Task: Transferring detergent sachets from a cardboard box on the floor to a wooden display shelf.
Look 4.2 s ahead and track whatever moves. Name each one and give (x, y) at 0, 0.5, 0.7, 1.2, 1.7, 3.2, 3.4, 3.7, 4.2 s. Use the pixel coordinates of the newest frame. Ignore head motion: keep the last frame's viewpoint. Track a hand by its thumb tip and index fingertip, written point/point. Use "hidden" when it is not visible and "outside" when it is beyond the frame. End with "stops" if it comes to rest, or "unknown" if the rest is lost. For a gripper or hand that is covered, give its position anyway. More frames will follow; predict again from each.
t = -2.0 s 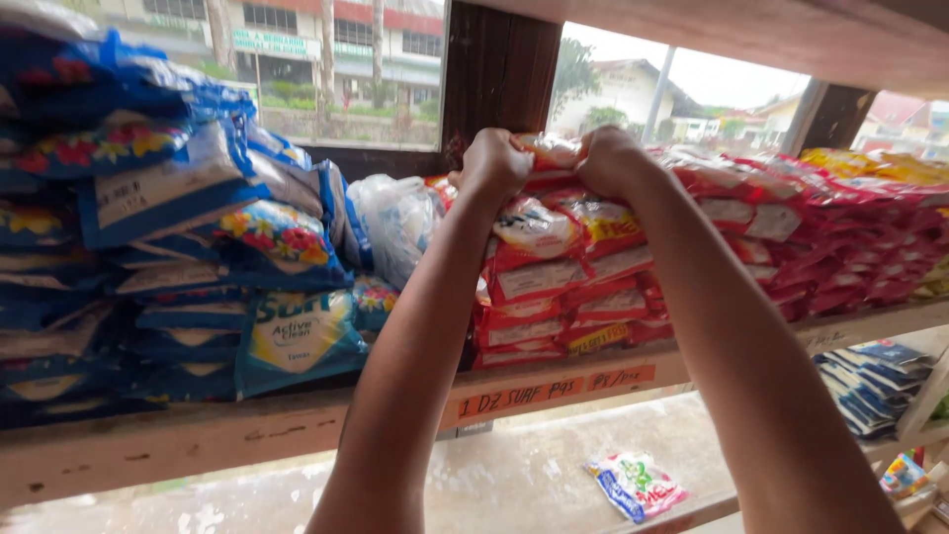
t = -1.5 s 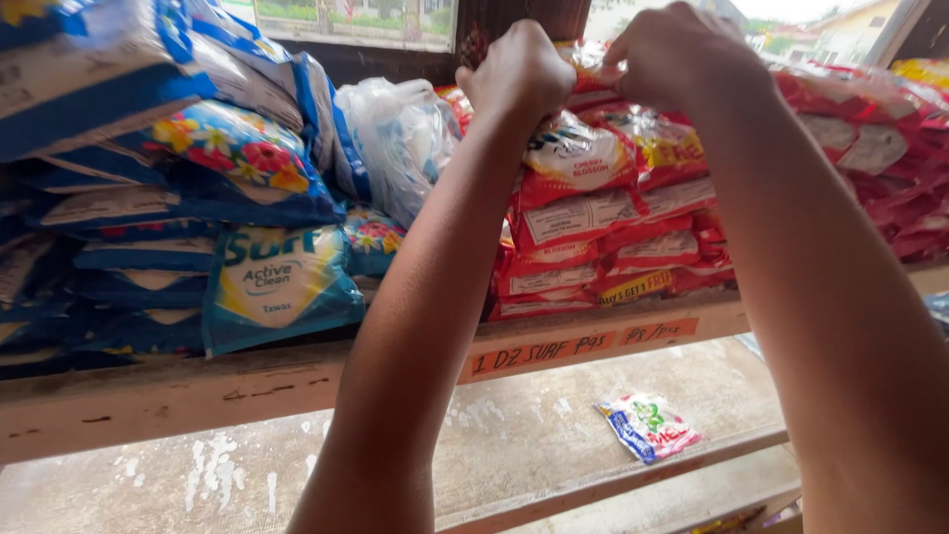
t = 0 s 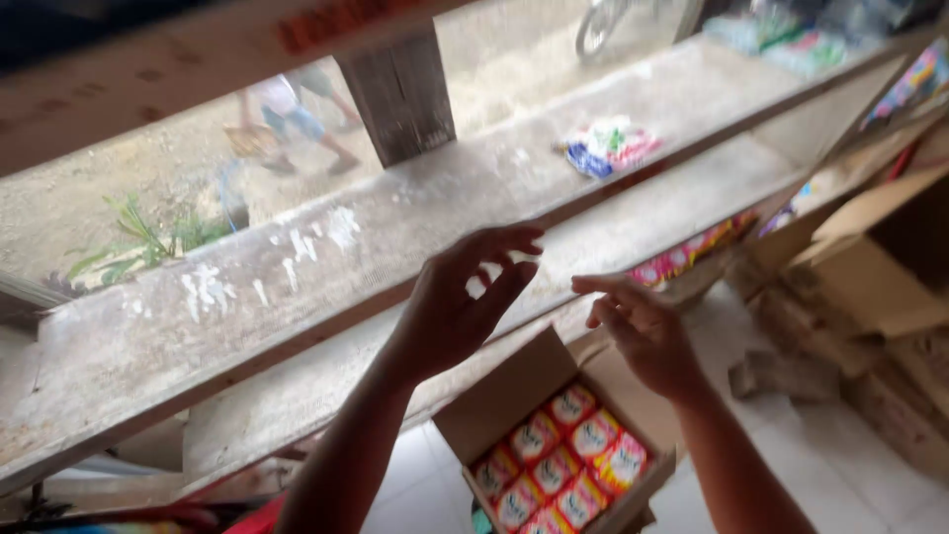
red Surf sachet bundle: (526, 472) (526, 472) (526, 472) (545, 489) (550, 488) (555, 416) (526, 383) (482, 263) outside
left hand: (529, 269)/(534, 234) (540, 442)/(539, 441) (542, 455)/(533, 443) (545, 477)/(532, 452) (542, 501)/(529, 492) (541, 465)/(527, 449) (516, 450)/(500, 419) (464, 384)/(441, 322) outside
right hand: (595, 306)/(578, 284) (563, 455)/(557, 444) (564, 476)/(564, 469) (556, 482)/(564, 478) (555, 503)/(553, 505) (589, 425)/(589, 415) (575, 388)/(571, 369) (573, 269)/(558, 246) unknown

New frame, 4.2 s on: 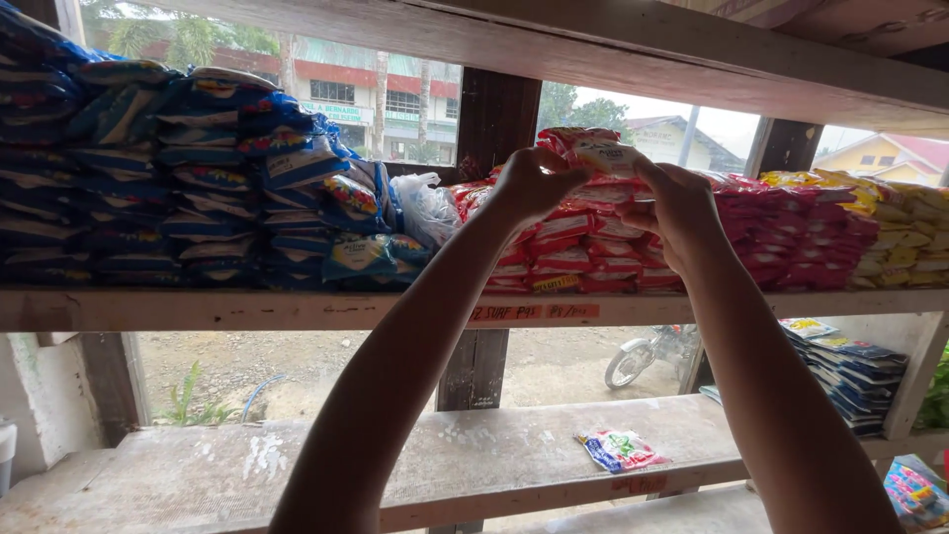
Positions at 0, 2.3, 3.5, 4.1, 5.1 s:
left hand: (590, 179)/(573, 180) (638, 358)/(626, 326) outside outside outside
right hand: (641, 163)/(631, 168) (743, 434)/(735, 448) outside outside outside

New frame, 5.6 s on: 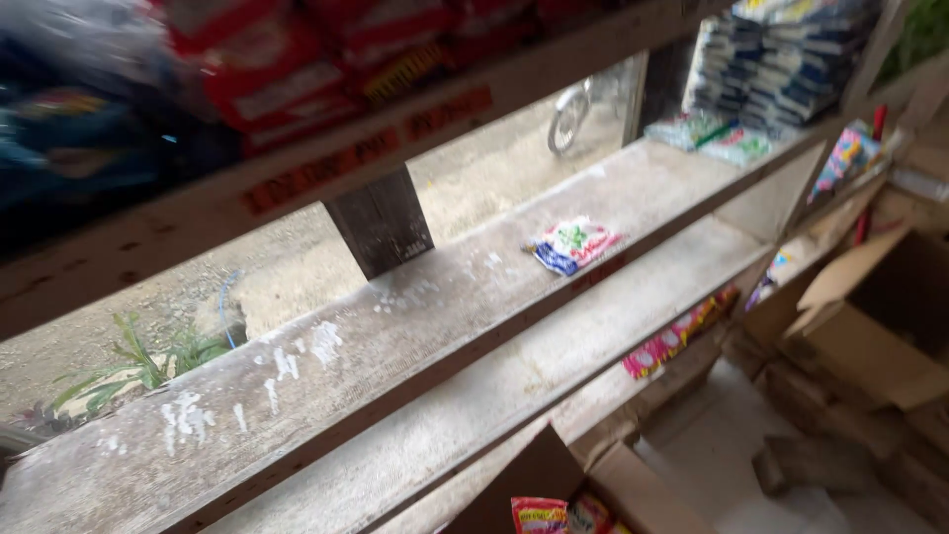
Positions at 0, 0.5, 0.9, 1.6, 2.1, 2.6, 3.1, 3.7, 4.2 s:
red Surf sachet bundle: (509, 518) (414, 415) outside outside outside outside outside outside outside

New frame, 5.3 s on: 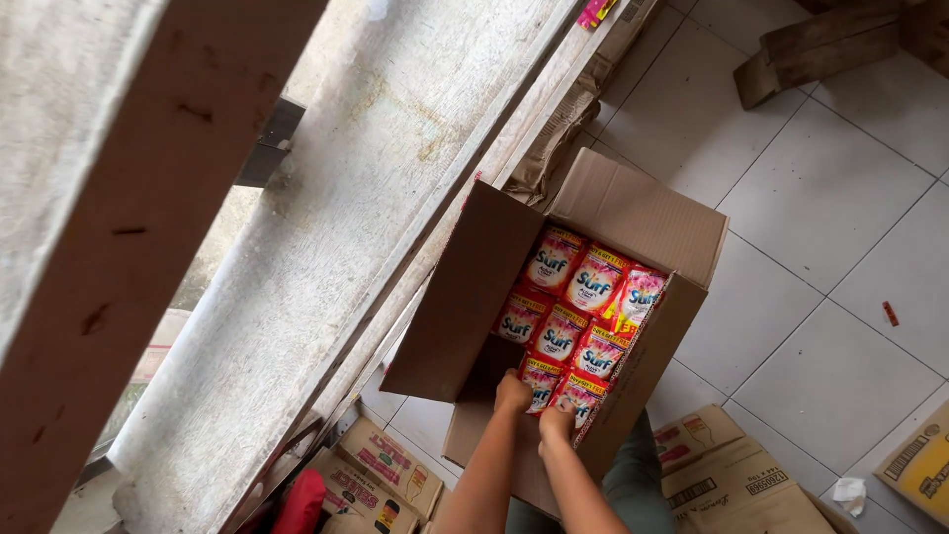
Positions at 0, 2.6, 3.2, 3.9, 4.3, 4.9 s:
red Surf sachet bundle: (540, 383) (279, 424) hidden hidden hidden hidden
left hand: (524, 384)/(519, 372) outside unknown
right hand: (552, 409)/(564, 396) (376, 465)/(353, 404) unknown

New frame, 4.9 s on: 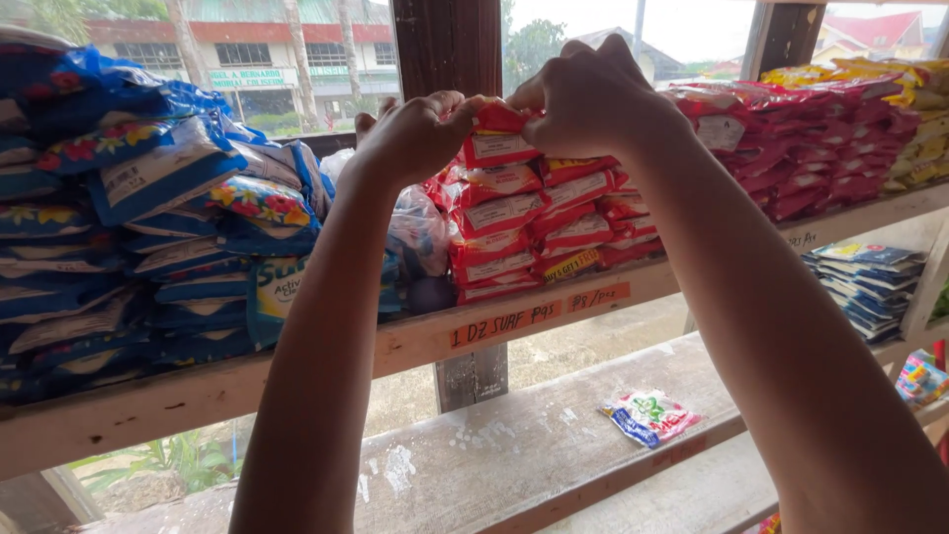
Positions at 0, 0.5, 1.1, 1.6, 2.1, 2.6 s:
left hand: (478, 101)/(459, 98) (466, 96)/(435, 76) outside outside outside outside
right hand: (530, 132)/(509, 108) (610, 129)/(576, 76) outside outside outside outside

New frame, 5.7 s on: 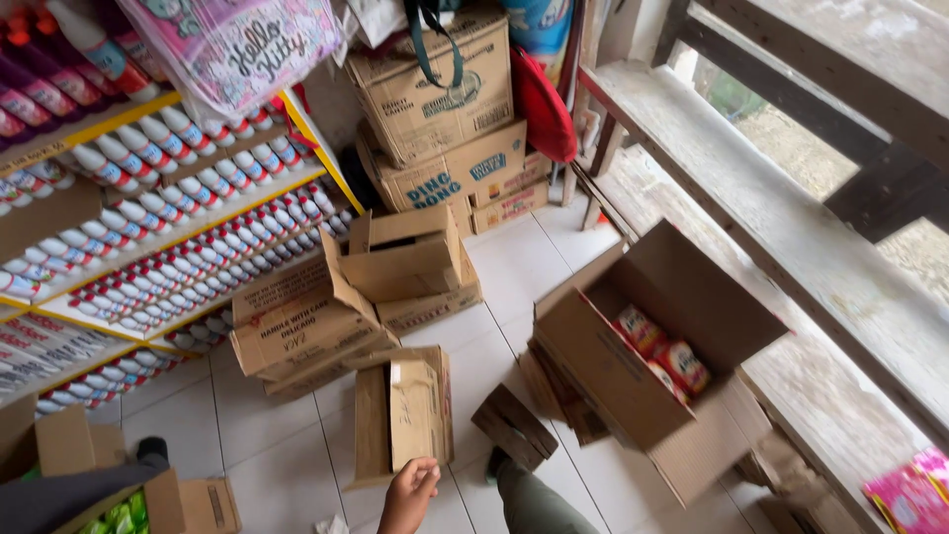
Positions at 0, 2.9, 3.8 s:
left hand: (437, 471)/(436, 465) (498, 242)/(501, 241) (533, 249)/(535, 250)

